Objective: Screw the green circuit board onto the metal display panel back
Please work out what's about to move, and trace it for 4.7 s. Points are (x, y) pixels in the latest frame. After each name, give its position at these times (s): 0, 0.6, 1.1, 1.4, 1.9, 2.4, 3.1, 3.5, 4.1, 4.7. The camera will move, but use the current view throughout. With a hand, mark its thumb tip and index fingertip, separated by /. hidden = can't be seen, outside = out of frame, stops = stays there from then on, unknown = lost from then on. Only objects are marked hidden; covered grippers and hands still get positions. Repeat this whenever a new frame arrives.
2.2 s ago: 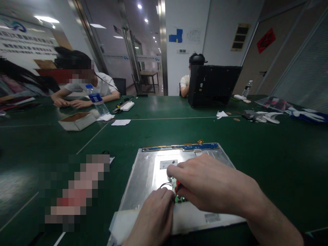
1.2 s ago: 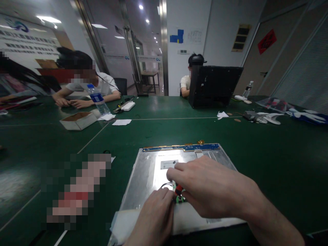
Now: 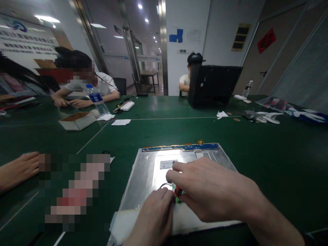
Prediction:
right hand: (184, 197)/(178, 191) (183, 193)/(177, 188) (179, 192)/(177, 187) (183, 188)/(178, 186) (184, 190)/(180, 189) (184, 194)/(179, 189) (184, 190)/(181, 188) (179, 190)/(178, 185) (179, 187)/(177, 183) (184, 192)/(177, 187)

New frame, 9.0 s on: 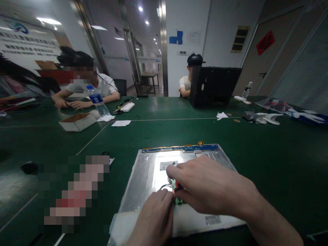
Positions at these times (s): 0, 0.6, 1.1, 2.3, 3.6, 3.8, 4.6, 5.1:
right hand: (179, 192)/(175, 186) (179, 190)/(174, 184) (178, 189)/(172, 182) (184, 196)/(174, 189) (178, 190)/(172, 184) (177, 194)/(171, 185) (182, 199)/(171, 190) (178, 197)/(171, 188)

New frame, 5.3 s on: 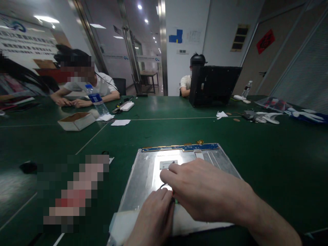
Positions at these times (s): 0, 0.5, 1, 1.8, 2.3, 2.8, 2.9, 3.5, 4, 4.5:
right hand: (177, 196)/(170, 189) (180, 200)/(170, 189) (178, 199)/(169, 187) (180, 200)/(170, 189) (178, 204)/(169, 190) (175, 194)/(170, 185) (177, 199)/(170, 189) (176, 197)/(169, 186) (176, 191)/(169, 185) (179, 197)/(170, 189)

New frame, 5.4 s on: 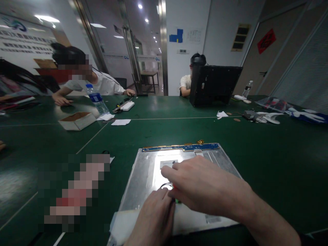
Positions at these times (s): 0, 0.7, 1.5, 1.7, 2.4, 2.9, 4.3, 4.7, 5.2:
right hand: (173, 190)/(168, 184) (176, 190)/(172, 181) (176, 190)/(169, 182) (175, 196)/(169, 186) (172, 194)/(168, 185) (171, 195)/(169, 182) (166, 193)/(170, 182) (177, 197)/(170, 189) (166, 191)/(167, 176)

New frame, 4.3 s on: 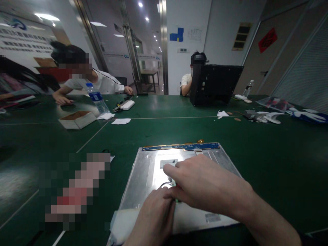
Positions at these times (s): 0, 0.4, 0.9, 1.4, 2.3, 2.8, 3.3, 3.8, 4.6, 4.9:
red-handled screwdriver: (177, 184) (174, 190) (174, 190) (173, 190) (173, 189) (174, 189) (174, 192) (175, 188) (176, 185) (174, 188)
right hand: (167, 193)/(171, 181) (178, 196)/(170, 188) (166, 190)/(167, 175) (174, 197)/(170, 190) (174, 192)/(170, 188) (166, 197)/(169, 183) (174, 199)/(170, 190) (168, 195)/(170, 186) (166, 192)/(171, 183) (175, 193)/(172, 186)

